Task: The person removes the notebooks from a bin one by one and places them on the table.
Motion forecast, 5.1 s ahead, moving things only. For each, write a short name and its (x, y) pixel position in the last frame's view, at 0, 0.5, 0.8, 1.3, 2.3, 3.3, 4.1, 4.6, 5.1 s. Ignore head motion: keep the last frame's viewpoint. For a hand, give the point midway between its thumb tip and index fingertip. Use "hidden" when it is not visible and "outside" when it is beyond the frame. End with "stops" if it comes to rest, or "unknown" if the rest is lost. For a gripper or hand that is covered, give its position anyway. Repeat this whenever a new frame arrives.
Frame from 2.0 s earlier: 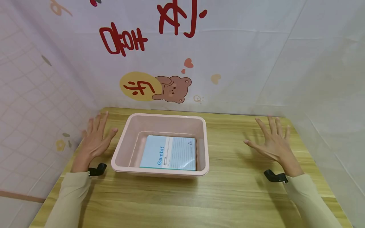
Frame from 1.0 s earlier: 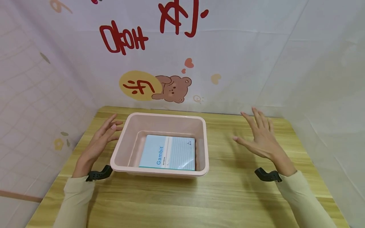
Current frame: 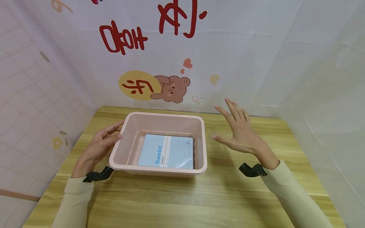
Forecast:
right hand: (216, 123) (200, 123) (189, 122) (171, 125) (148, 140) (144, 160) (148, 162) (146, 162) (144, 160)

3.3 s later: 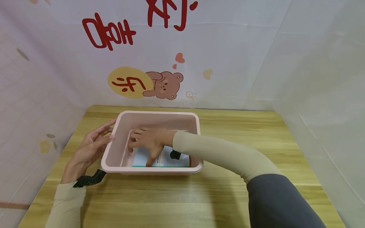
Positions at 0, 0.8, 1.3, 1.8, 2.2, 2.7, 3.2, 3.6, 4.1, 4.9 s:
light blue Gambit notebook: (162, 152) (162, 150) (163, 150) (161, 149) (161, 149) (158, 145) (155, 142) (154, 138) (159, 130) (172, 114)
right hand: (137, 160) (142, 162) (140, 163) (138, 161) (137, 161) (130, 155) (127, 149) (125, 140) (134, 118) (154, 88)

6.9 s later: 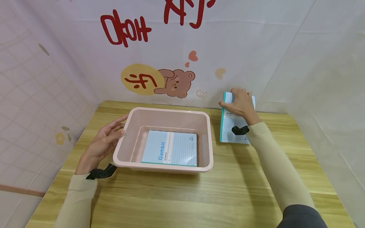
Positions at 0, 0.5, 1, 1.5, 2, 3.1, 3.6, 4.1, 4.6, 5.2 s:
light blue Gambit notebook: (237, 118) (235, 124) (233, 127) stops
right hand: (227, 101) (224, 104) (221, 109) (224, 111) (224, 110) (221, 107) (214, 109) (202, 111) (184, 114) (163, 123)

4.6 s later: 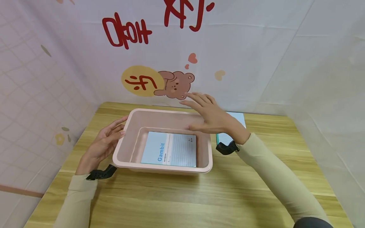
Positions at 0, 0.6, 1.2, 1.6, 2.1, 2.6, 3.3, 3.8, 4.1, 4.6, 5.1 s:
right hand: (184, 115) (163, 124) (149, 140) (146, 145) (144, 154) (148, 160) (149, 161) (148, 159) (147, 159) (143, 155) (138, 149)

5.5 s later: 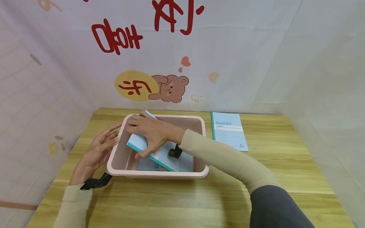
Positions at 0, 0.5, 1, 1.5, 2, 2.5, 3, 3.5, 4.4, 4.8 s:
light blue Gambit notebook: (163, 145) (162, 141) (168, 131) (185, 108) (217, 93) (249, 97) (265, 114) (267, 126) (261, 132) (261, 133)
right hand: (130, 146) (135, 134) (146, 115) (172, 81) (212, 66) (248, 74) (256, 95) (255, 105) (247, 116) (249, 113)

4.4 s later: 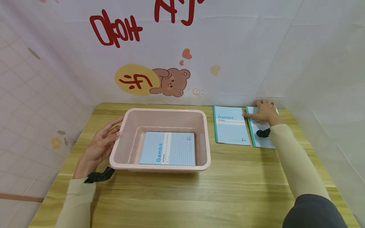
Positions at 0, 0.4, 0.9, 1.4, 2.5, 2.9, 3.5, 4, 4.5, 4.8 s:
right hand: (250, 111) (252, 107) (250, 105) (243, 103) (214, 102) (198, 103) (178, 107) (161, 117) (147, 130) (143, 139)

